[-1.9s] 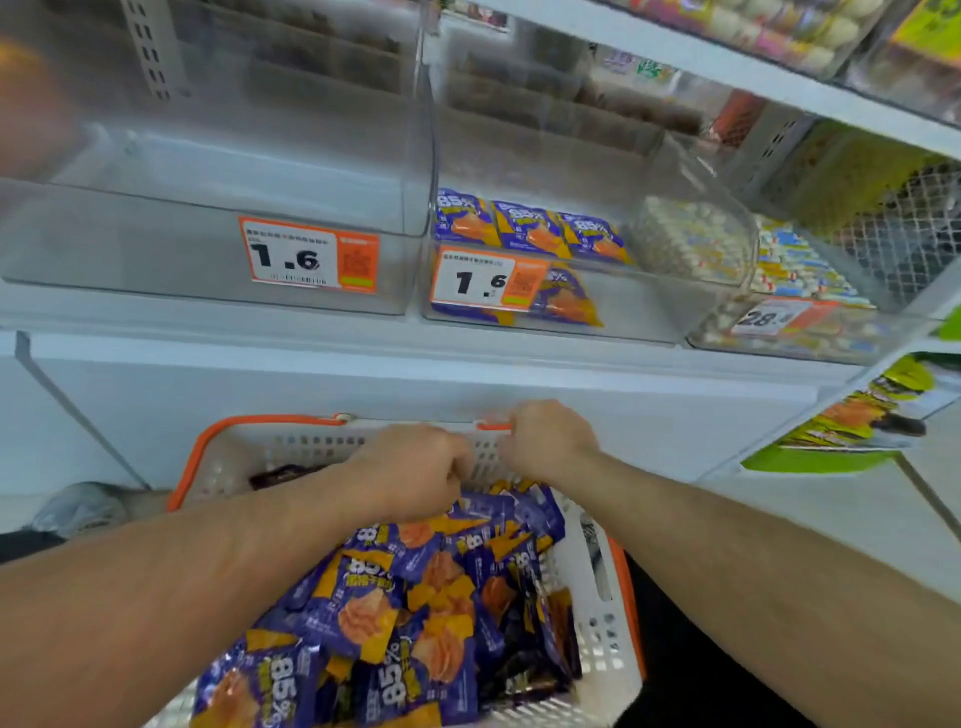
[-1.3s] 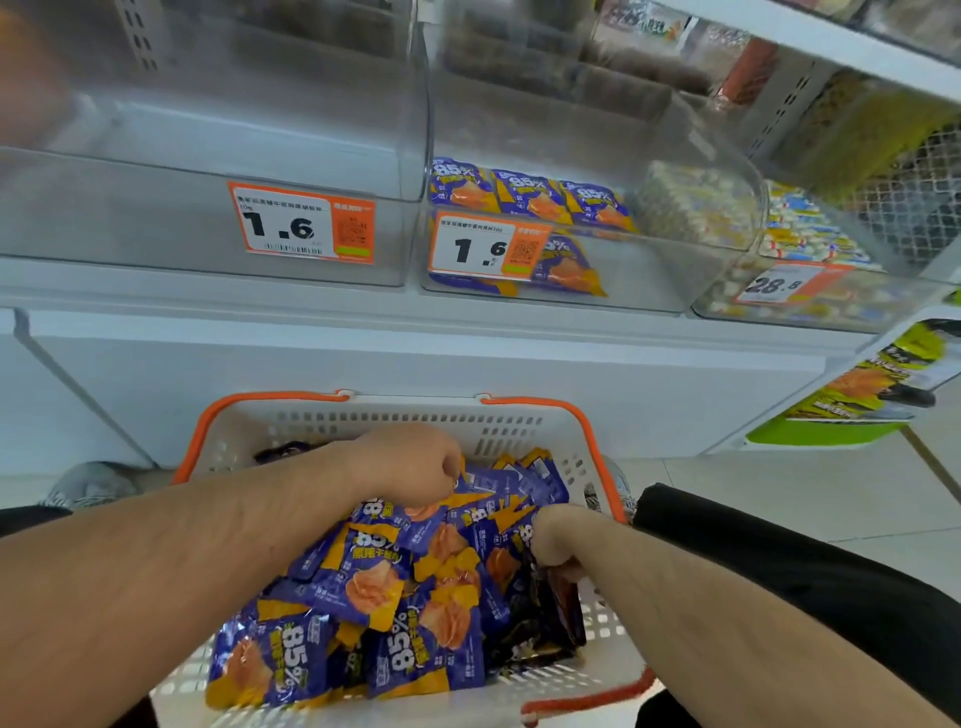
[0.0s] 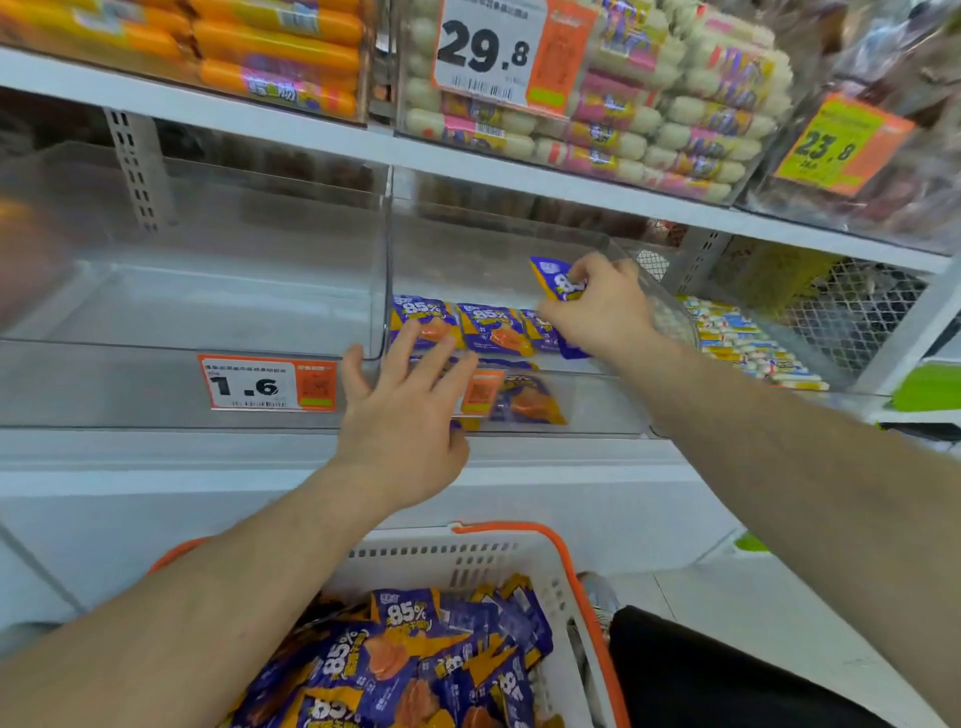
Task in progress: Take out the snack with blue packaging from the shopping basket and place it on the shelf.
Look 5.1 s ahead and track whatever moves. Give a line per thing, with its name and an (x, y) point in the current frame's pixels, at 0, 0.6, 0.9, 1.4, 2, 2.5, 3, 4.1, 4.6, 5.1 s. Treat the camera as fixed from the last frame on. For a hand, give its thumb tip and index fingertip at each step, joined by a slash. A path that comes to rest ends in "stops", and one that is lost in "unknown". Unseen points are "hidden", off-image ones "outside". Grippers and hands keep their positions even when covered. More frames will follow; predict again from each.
blue snack packet: (563, 300) (596, 399) (588, 403) stops
blue snack packet: hidden hidden hidden hidden (447, 623) (432, 529) (498, 295) (434, 324) stops
left hand: (455, 439)/(466, 356) (435, 460)/(455, 368) (455, 428)/(470, 338) (380, 620)/(366, 629) (438, 627)/(425, 647) (430, 603)/(470, 532) (431, 379)/(452, 300) (415, 324)/(401, 257) (362, 557)/(371, 549) (331, 592)/(316, 590)
right hand: (539, 308)/(567, 283) (560, 388)/(579, 392) (581, 346)/(582, 359) (497, 655)/(505, 659) (456, 624)/(477, 632) (402, 531)/(447, 530) (453, 299)/(504, 307) (404, 306)/(423, 311) (421, 435)/(418, 447) (331, 725)/(366, 612)

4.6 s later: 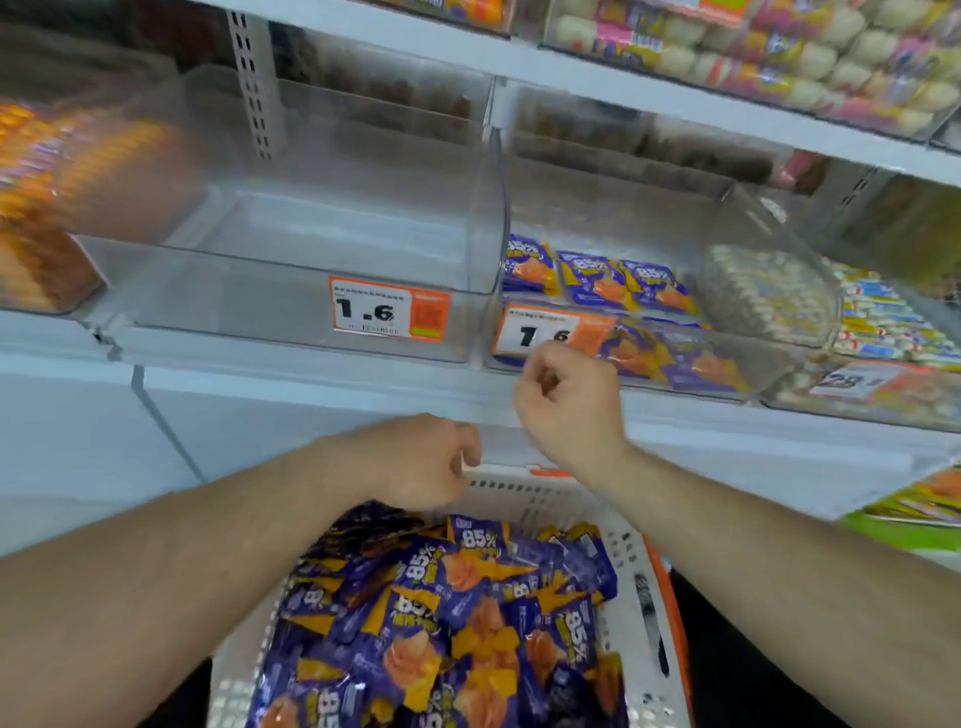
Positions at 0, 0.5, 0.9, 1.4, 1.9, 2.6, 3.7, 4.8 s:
blue snack packet: hidden hidden (460, 513) (521, 383) (642, 218) (582, 277) (585, 274) (593, 275)
left hand: (460, 481)/(468, 476) (429, 508)/(415, 504) (436, 455)/(438, 434) (494, 350)/(508, 340) (513, 274)/(512, 187) (515, 265)/(504, 174) (526, 270)/(506, 181) (452, 529)/(452, 527)
right hand: (526, 374)/(523, 385) (414, 620)/(444, 533) (456, 556)/(482, 477) (487, 454)/(528, 362) (609, 208)/(661, 198) (551, 271)/(596, 274) (600, 241)/(602, 251) (535, 559)/(536, 556)

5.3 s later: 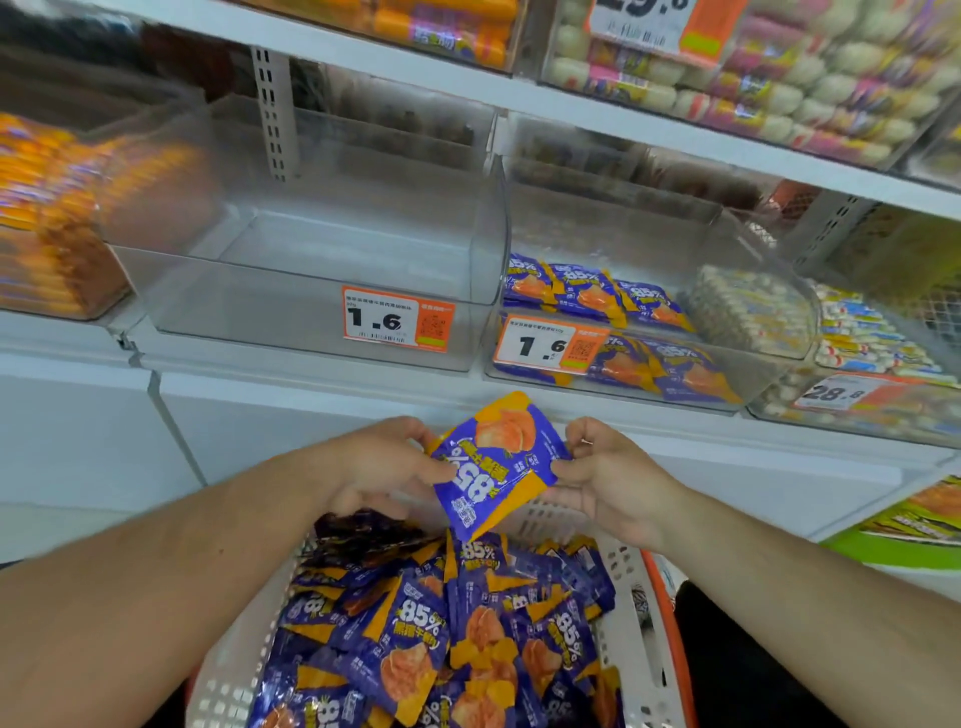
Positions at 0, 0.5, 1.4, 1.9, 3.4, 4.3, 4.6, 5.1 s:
blue snack packet: (497, 462) (517, 443) (648, 305) (641, 307) (650, 314) (655, 306) stops
left hand: (457, 473)/(447, 459) (494, 400)/(506, 381) (576, 311)/(567, 320) (587, 318)/(570, 329) (592, 314)/(576, 326) (469, 515)/(480, 508) (465, 517)/(478, 511) (441, 503)/(434, 499)
right hand: (548, 471)/(565, 448) (547, 526)/(555, 441) (622, 277)/(665, 282) (615, 302)/(626, 272) (586, 277)/(590, 255) (488, 616)/(493, 581) (503, 607)/(497, 601) (453, 497)/(460, 476)

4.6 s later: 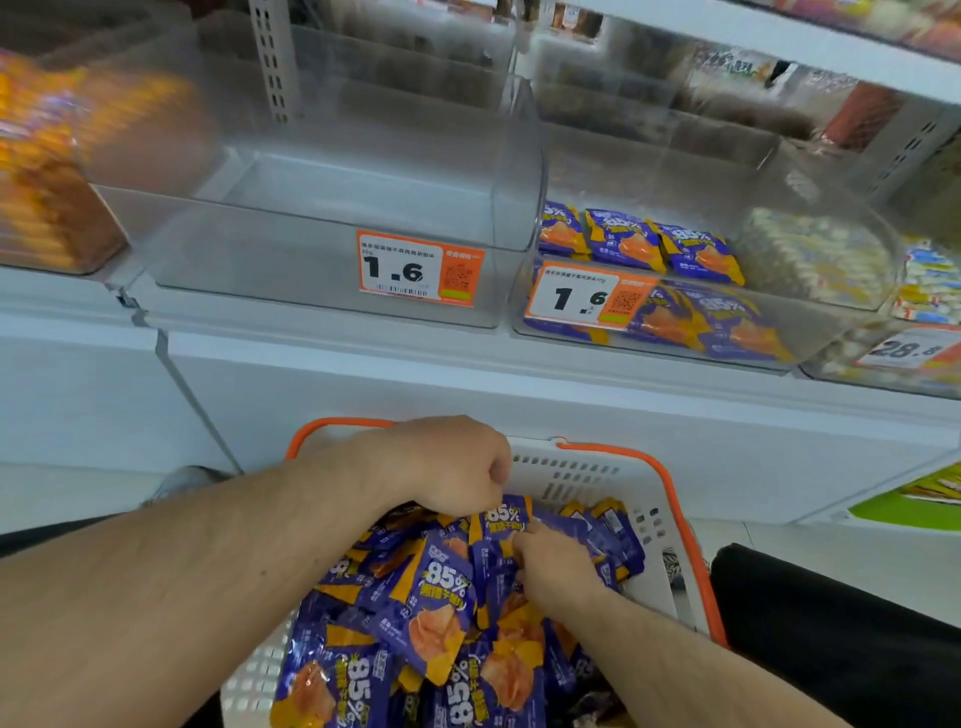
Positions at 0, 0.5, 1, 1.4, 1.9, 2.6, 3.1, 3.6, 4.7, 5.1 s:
blue snack packet: hidden (475, 503) (516, 361) (690, 193) (560, 291) (563, 302) stops
blue snack packet: hidden hidden hidden hidden hidden hidden hidden (433, 601) (615, 316) (695, 201)
left hand: (496, 484)/(508, 477) (469, 469)/(461, 464) (458, 370)/(443, 338) (541, 300)/(545, 274) (506, 351)/(537, 254) (532, 463)/(544, 402) (464, 524)/(454, 524) (445, 508)/(431, 506) (609, 382)/(607, 324) (540, 332)/(578, 235)
right hand: (529, 569)/(523, 564) (481, 462)/(487, 440) (541, 394)/(549, 402) (707, 231)/(765, 156) (574, 269)/(568, 251) (609, 182)/(613, 207) (458, 571)/(477, 554) (439, 555)/(446, 535) (559, 309)/(611, 277) (654, 177)/(699, 176)

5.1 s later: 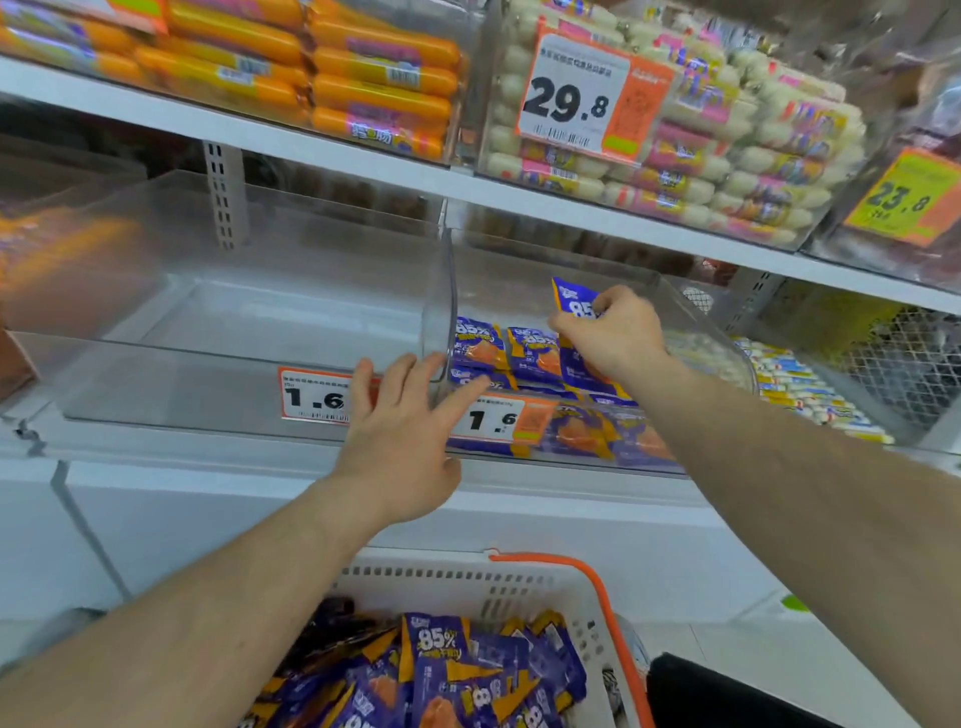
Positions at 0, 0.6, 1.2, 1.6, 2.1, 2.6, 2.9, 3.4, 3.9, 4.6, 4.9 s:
blue snack packet: (586, 333) (577, 419) stops
blue snack packet: hidden hidden hidden hidden hidden hidden hidden (441, 571) (421, 573) (656, 355) (622, 373)
left hand: (457, 451)/(486, 365) (440, 479)/(470, 379) (438, 479)/(470, 380) (447, 464)/(480, 367) (455, 482)/(470, 418) (394, 648)/(378, 643) (400, 645)/(381, 641) (395, 616)/(386, 560) (359, 567)/(383, 546) (533, 463)/(543, 413) (509, 463)/(523, 391)
right hand: (551, 313)/(590, 312) (529, 407)/(555, 406) (526, 409)/(525, 369) (536, 402)/(527, 374) (534, 336)/(512, 343) (464, 704)/(464, 706) (500, 712)/(494, 722) (499, 551)/(496, 549) (457, 635)/(440, 540) (623, 347)/(661, 327) (604, 356)/(647, 351)

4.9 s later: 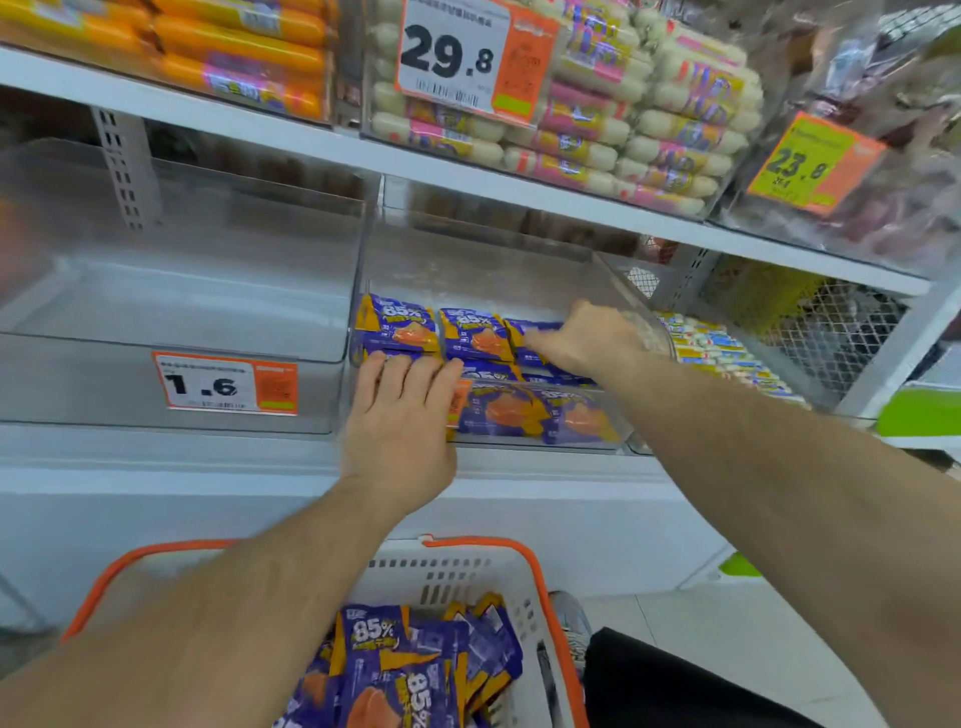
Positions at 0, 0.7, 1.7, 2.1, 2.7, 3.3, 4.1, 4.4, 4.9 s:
blue snack packet: (544, 350) (578, 412) (575, 414) (575, 414) (575, 414) (575, 414) hidden hidden hidden
blue snack packet: hidden hidden hidden hidden (377, 599) (364, 497) (413, 306) (409, 338) (405, 322)
left hand: (427, 446)/(441, 371) (433, 444)/(440, 371) (325, 599)/(348, 592) (325, 615)/(349, 608) (334, 541)/(309, 505) (354, 453)/(364, 434) (383, 367)/(360, 257) (385, 381)/(359, 257) (389, 377)/(357, 254)
right hand: (527, 334)/(574, 328) (559, 402)/(559, 388) (385, 625)/(392, 642) outside (430, 556)/(425, 544) (371, 598)/(408, 513) (402, 305)/(426, 315) (368, 319)/(404, 321) (386, 352)/(400, 322)

